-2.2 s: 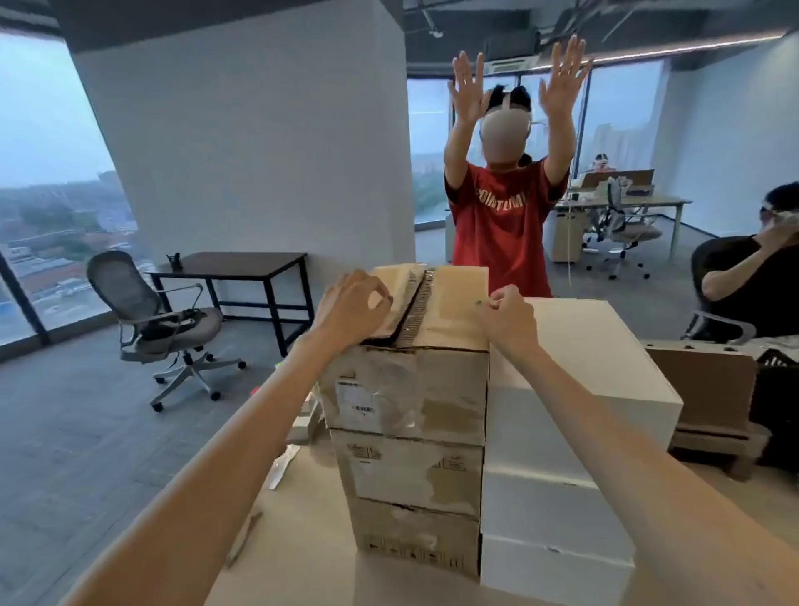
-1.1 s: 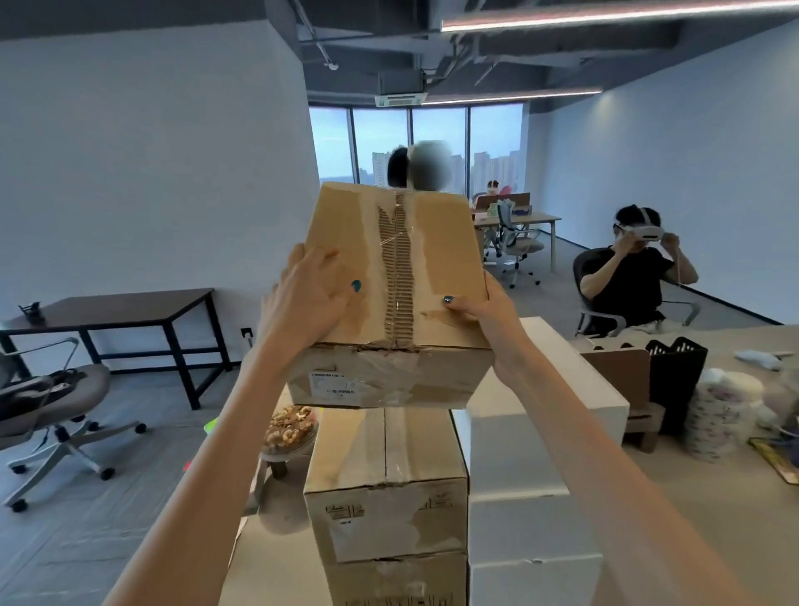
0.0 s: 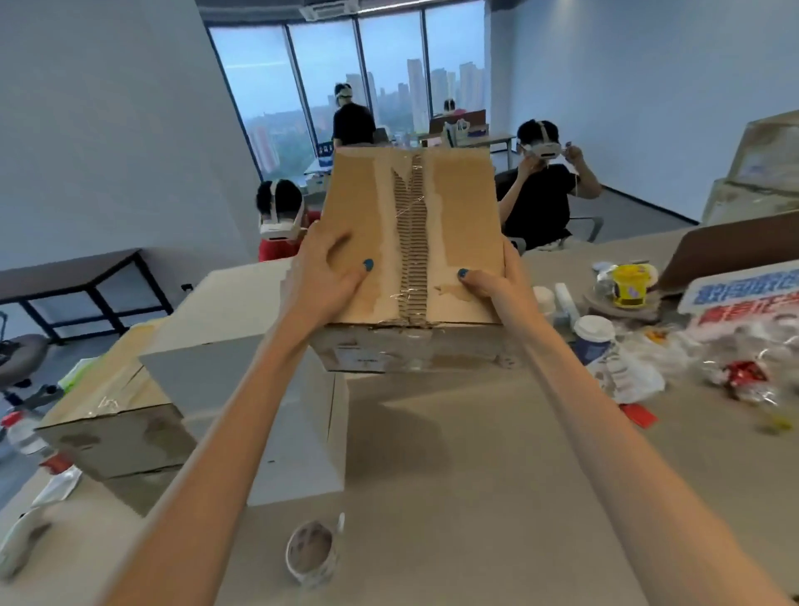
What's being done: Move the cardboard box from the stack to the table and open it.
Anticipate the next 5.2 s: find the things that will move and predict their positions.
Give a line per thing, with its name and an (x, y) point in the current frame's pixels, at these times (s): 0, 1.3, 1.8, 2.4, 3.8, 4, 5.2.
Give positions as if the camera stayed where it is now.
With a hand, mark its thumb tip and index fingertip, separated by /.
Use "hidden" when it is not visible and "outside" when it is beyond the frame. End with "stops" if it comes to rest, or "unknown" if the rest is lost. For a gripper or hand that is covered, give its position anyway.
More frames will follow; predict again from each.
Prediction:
brown cardboard box with torn seam: (412, 257) (426, 457) (425, 461) (421, 458) (447, 449) (447, 449) (455, 451)
left hand: (367, 260)/(350, 225) (419, 505)/(388, 444) (401, 500)/(378, 445) (338, 484)/(349, 439) (424, 487)/(409, 442) (428, 488)/(422, 452) (424, 435)/(413, 454)
right hand: (463, 272)/(481, 234) (462, 470)/(481, 434) (464, 510)/(480, 444) (492, 454)/(465, 429) (529, 478)/(530, 437) (525, 482)/(517, 442) (477, 423)/(480, 429)

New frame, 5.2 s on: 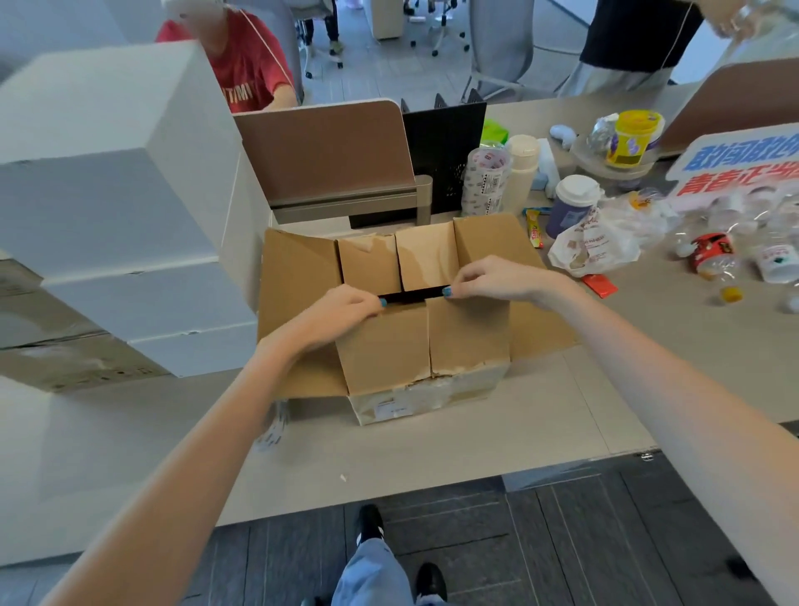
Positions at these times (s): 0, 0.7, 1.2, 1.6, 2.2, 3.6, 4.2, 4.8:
brown cardboard box with torn seam: (418, 322) (410, 342) (404, 334) (408, 327) (412, 341) (408, 305) (408, 321) (412, 334)
left hand: (382, 303)/(368, 326) (410, 408)/(393, 390) (391, 378)/(371, 383) (374, 311)/(373, 312) (385, 289)/(380, 223) (366, 189)/(371, 192) (379, 228)/(375, 206) (370, 245)/(367, 227)
right hand: (447, 290)/(449, 298) (478, 413)/(458, 367) (446, 372)/(445, 371) (434, 314)/(427, 294) (435, 278)/(415, 224) (440, 184)/(427, 165) (423, 236)/(423, 212) (418, 246)/(419, 224)

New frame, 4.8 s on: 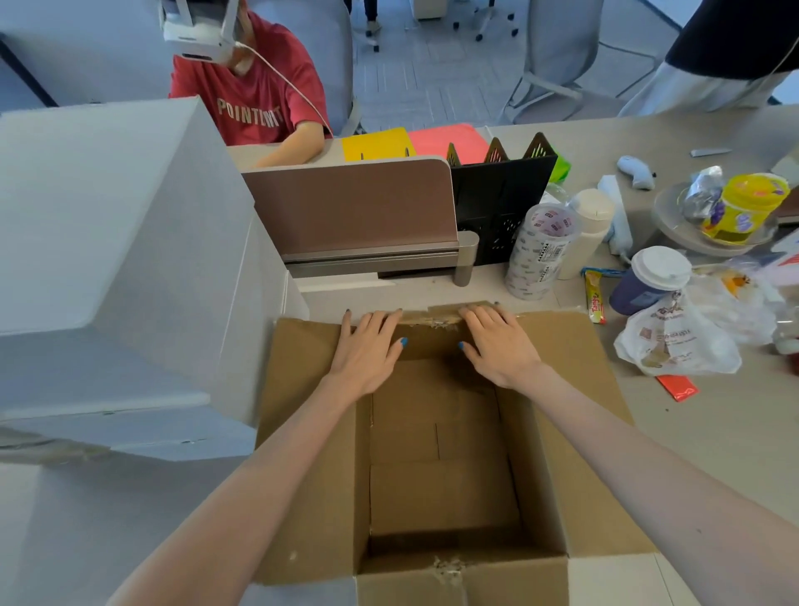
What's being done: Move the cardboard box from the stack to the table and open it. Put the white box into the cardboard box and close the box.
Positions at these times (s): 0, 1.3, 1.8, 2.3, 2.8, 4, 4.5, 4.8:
brown cardboard box with torn seam: (443, 444) (444, 463) stops
white box: (106, 256) (106, 256) (120, 254) (92, 229) (198, 203) (434, 397) stops
left hand: (401, 337)/(399, 309) outside outside outside outside (382, 488)/(350, 428) (390, 480)/(362, 444) (393, 497)/(374, 438)
right hand: (460, 341)/(462, 308) (81, 377)/(142, 310) (47, 267)/(125, 236) outside/(41, 201) (123, 319)/(189, 208) (526, 446)/(525, 398) (503, 458)/(508, 409) (491, 484)/(489, 420)

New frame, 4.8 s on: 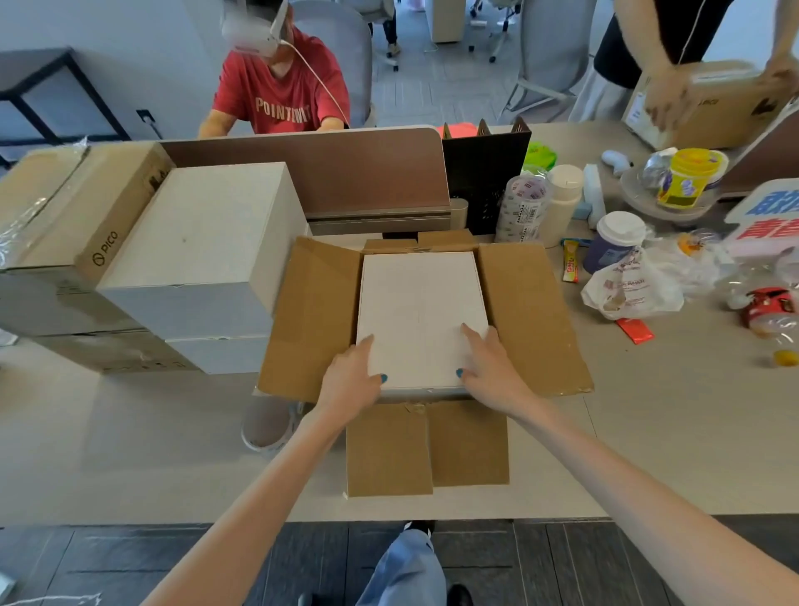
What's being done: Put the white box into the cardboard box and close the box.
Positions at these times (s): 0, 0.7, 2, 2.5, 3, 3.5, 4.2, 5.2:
brown cardboard box with torn seam: (422, 350) (424, 356) (425, 343) (423, 325) (424, 338) (424, 329) stops
left hand: (382, 371)/(369, 331) (331, 432)/(380, 393) (373, 378)/(370, 349) (398, 278)/(396, 260) (395, 251)/(367, 230) (350, 211)/(364, 234) (370, 256)/(364, 244) (392, 238)/(396, 234)
right hand: (460, 370)/(462, 325) (522, 419)/(474, 377) (477, 371)/(473, 347) (448, 263)/(446, 261) (460, 236)/(475, 236) (470, 212)/(461, 230) (457, 252)/(481, 252) (444, 247)/(436, 241)

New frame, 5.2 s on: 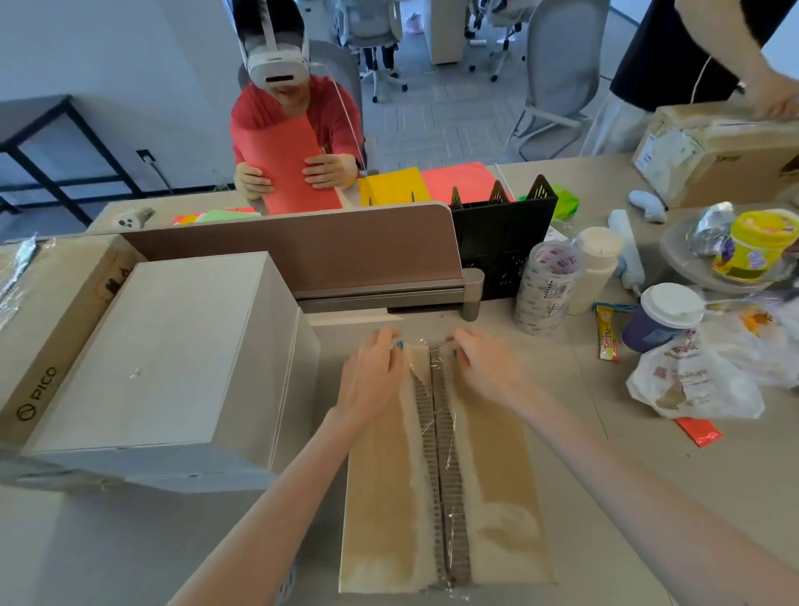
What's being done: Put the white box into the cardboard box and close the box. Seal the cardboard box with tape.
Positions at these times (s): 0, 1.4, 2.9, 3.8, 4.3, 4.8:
roll of clear tape: hidden (265, 594) (246, 547) (455, 436) (427, 466) (436, 437)
small white cutter: hidden hidden (332, 485) (483, 360) (468, 329) (453, 321)
left hand: (396, 344)/(400, 335) (278, 556)/(281, 536) (264, 517)/(263, 543) (451, 394)/(452, 414) (426, 392)/(390, 440) (429, 393)/(420, 418)
right hand: (460, 350)/(449, 340) (357, 512)/(349, 488) (321, 499)/(323, 486) (469, 363)/(476, 368) (459, 337)/(469, 338) (453, 319)/(455, 322)

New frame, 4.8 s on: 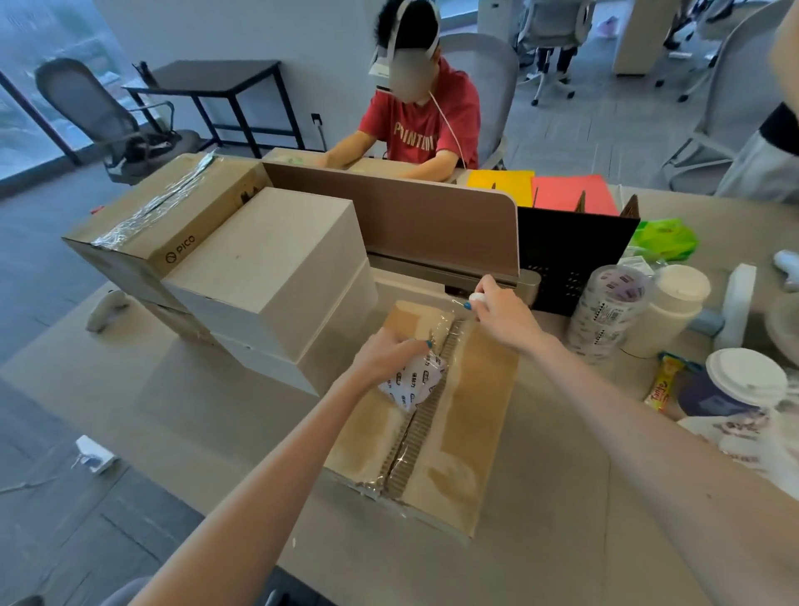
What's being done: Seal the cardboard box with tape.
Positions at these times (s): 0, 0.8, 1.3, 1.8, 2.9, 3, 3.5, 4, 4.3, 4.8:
roll of clear tape: (413, 377) (428, 365) (429, 364) (428, 364) (431, 364) (431, 365) (425, 357) (415, 391) (400, 422) (382, 477)
small white cutter: (477, 300) (463, 300) (463, 307) (466, 308) (467, 312) (467, 309) (463, 293) (445, 321) stops
left hand: (426, 347)/(411, 363) (438, 326)/(425, 338) (446, 320)/(431, 338) (444, 321)/(427, 337) (448, 322)/(435, 341) (448, 321)/(436, 341) (434, 313)/(441, 343) (424, 354)/(420, 385) (406, 394)/(401, 409) (392, 436)/(389, 464)
right hand: (477, 298)/(479, 301) (466, 300)/(469, 302) (463, 311)/(472, 314) (463, 318)/(472, 319) (461, 318)/(452, 321) (461, 317)/(457, 323) (450, 298)/(460, 305) (443, 322)/(445, 332) (441, 343)/(447, 329) (437, 337)/(442, 324)

